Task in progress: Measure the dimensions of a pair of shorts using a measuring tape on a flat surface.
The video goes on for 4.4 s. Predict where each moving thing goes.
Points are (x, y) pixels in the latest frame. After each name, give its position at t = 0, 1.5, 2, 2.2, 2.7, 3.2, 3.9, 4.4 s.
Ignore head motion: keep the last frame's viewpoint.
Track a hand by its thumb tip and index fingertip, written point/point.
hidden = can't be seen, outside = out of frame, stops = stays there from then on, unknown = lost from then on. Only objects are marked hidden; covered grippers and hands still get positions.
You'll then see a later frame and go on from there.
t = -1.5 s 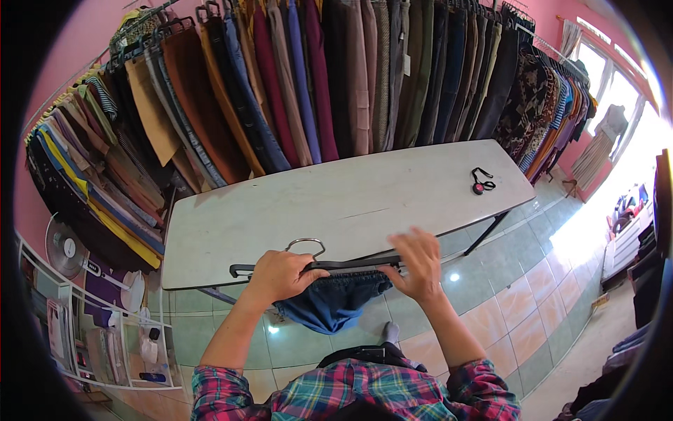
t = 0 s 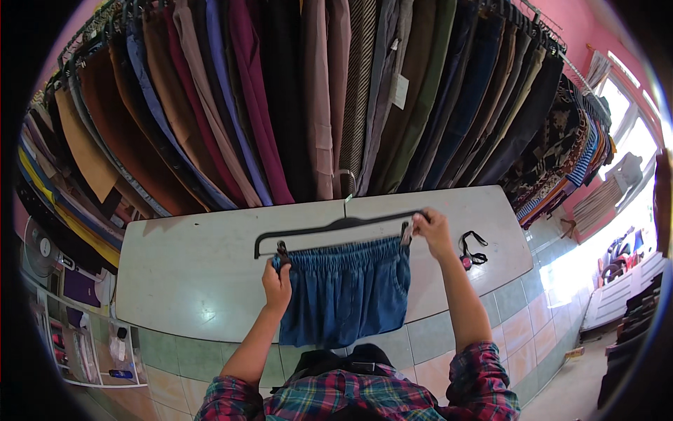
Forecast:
blue denim shorts on a black clip hanger: (343, 292) (342, 281) (342, 282) (341, 279) (340, 277) (346, 280) (343, 280) (340, 284)
left hand: (285, 264)/(283, 265) (271, 266)/(264, 262) (313, 268)/(299, 249) (311, 256)/(296, 235) (268, 325)/(252, 322) (256, 330)/(252, 330) (303, 281)/(292, 266) (293, 275)/(280, 261)
right hand: (410, 216)/(411, 223) (380, 265)/(387, 242) (370, 256)/(377, 234) (367, 244)/(373, 223) (410, 295)/(427, 277) (427, 293)/(430, 289) (377, 276)/(383, 258) (382, 265)/(391, 246)

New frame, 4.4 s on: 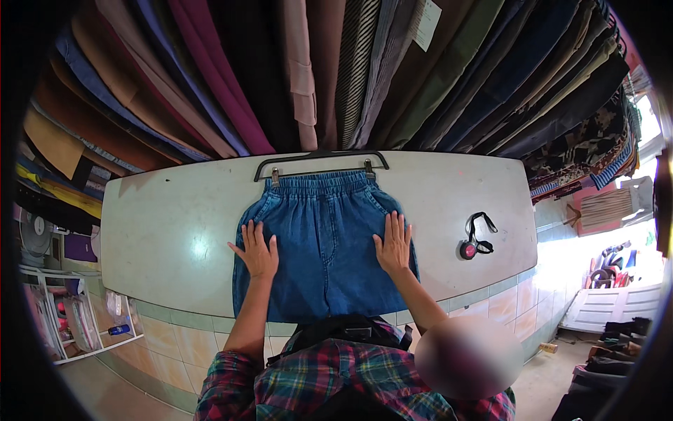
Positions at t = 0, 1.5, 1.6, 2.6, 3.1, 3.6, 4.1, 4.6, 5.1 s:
round retractable measuring tape with black strap: (467, 250) (400, 291) (400, 291) (354, 234) (368, 207) (382, 197) (388, 195) stops
left hand: (271, 237)/(257, 220) (275, 283)/(252, 263) (276, 282)/(253, 262) (338, 239)/(341, 237) (262, 207)/(261, 205) (259, 204)/(242, 200) stops
right hand: (374, 235)/(388, 214) (385, 289)/(393, 276) (386, 289)/(394, 276) (344, 236)/(348, 227) (359, 212)/(361, 210) (374, 204)/(374, 202) (380, 201)/(380, 200) stops

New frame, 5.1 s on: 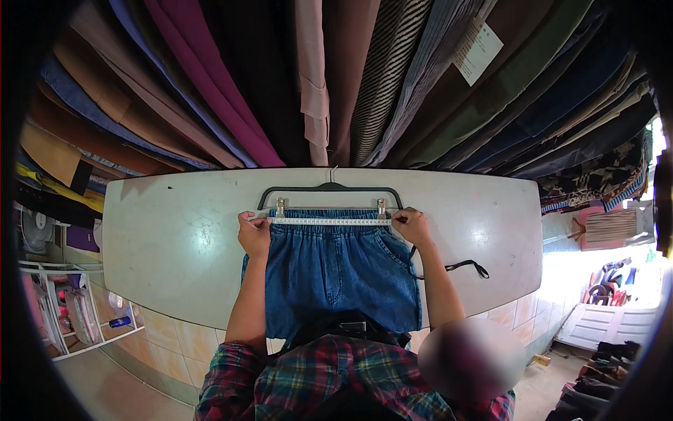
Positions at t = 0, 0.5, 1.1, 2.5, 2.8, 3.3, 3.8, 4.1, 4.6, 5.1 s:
blue denim shorts on a black clip hanger: (335, 273) (335, 273) (335, 273) (332, 253) stops
round retractable measuring tape with black strap: (402, 219) (401, 219) hidden (446, 293) (412, 290) (373, 285) (357, 269) (388, 255) (431, 241) (430, 241)
left hand: (267, 218)/(250, 214) (266, 219)/(251, 214) (306, 257)/(295, 244) (235, 265)/(230, 259) (232, 259)/(224, 252) (302, 270)/(297, 253) (285, 262)/(273, 253) (235, 238)/(221, 236) (232, 241)/(218, 240) (232, 242)/(218, 242)
right hand: (393, 222)/(392, 219) (392, 221)/(392, 218) (359, 264)/(365, 235) (451, 282)/(439, 284) (402, 278)/(408, 262) (362, 281)/(367, 266) (343, 275)/(347, 264) (376, 256)/(380, 254) (422, 243)/(422, 240) (421, 242)/(422, 239)

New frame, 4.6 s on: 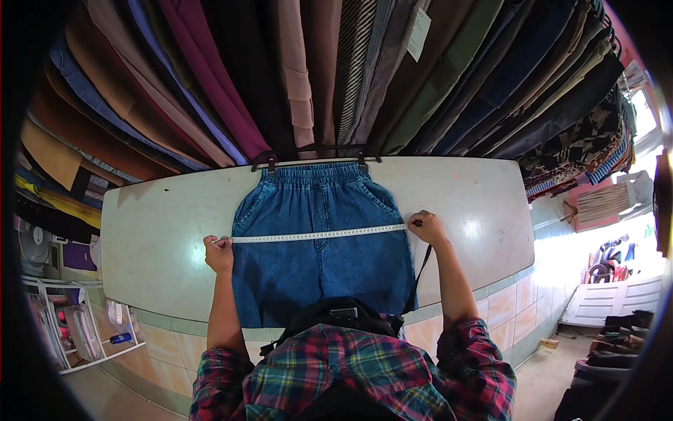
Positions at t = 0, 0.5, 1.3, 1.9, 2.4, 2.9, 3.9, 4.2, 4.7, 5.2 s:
round retractable measuring tape with black strap: (417, 223) (417, 223) (358, 241) (398, 280) (336, 277) (327, 280) (327, 318) (327, 319) (328, 318) (356, 287)
left hand: (228, 239)/(213, 238) (227, 240)/(214, 240) (293, 244)/(280, 238) (269, 278)/(248, 258) (322, 270)/(323, 271) (307, 177)/(304, 177) (311, 171)/(307, 170) (312, 171)/(307, 170) (312, 171)/(307, 170) (320, 234)/(319, 233)
right hand: (408, 226)/(408, 223) (408, 225)/(409, 223) (349, 246)/(351, 235) (382, 278)/(386, 261) (326, 274)/(329, 267) (319, 277)/(325, 264) (320, 319)/(326, 305) (321, 320)/(326, 307) (321, 319)/(326, 307) (345, 284)/(349, 279)

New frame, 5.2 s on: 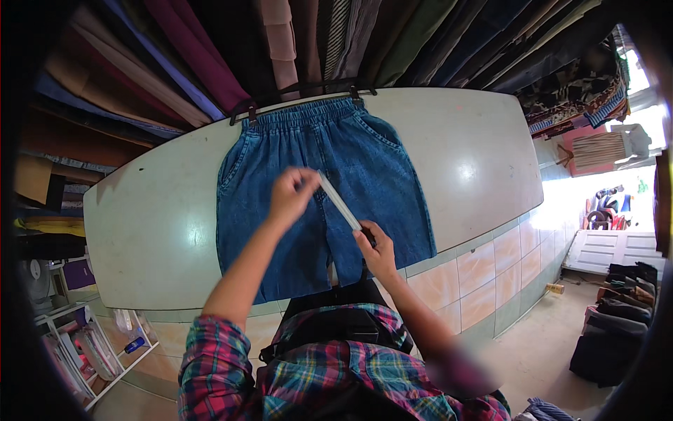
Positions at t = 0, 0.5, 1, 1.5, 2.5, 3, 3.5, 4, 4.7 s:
round retractable measuring tape with black strap: (367, 236) (364, 279) (418, 243) (436, 224) (434, 244) (440, 237) (453, 254) (435, 250) (444, 234)
left hand: (318, 179)/(316, 179) (350, 275)/(349, 275) (322, 264)/(319, 266) (321, 263)/(316, 263) (320, 264)/(313, 263) (320, 264)/(314, 264) (340, 266)/(327, 264) (337, 266)/(323, 270) (327, 268)/(321, 266)
right hand: (355, 234)/(357, 228) (353, 286)/(358, 273) (407, 251)/(405, 246) (430, 227)/(430, 225) (434, 254)/(421, 241) (437, 242)/(429, 230) (450, 258)/(431, 235) (430, 255)/(428, 247) (436, 240)/(435, 235)

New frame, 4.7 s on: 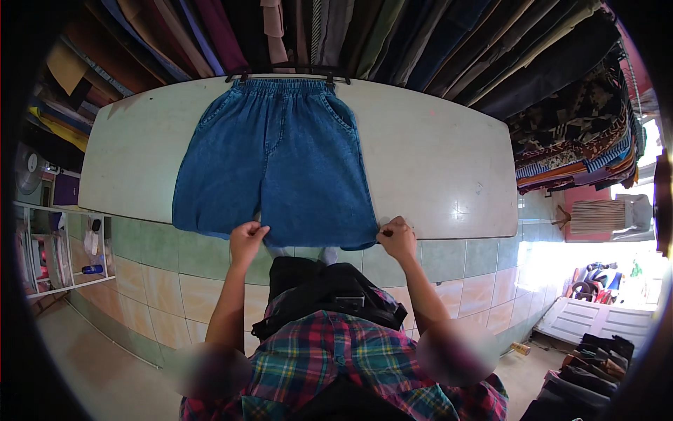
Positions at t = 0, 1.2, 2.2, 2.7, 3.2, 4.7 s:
round retractable measuring tape with black strap: (387, 233) (345, 231) (383, 222) (388, 224) (387, 221) (452, 182)
left hand: (262, 225)/(258, 223) (336, 236)/(335, 235) (260, 222)/(255, 222) (259, 223)/(255, 223) (258, 218)/(253, 222) (250, 206)/(249, 215)
right hand: (376, 236)/(378, 232) (332, 247)/(343, 226) (372, 226)/(374, 222) (380, 228)/(381, 226) (377, 227)/(381, 223) (437, 177)/(452, 175)

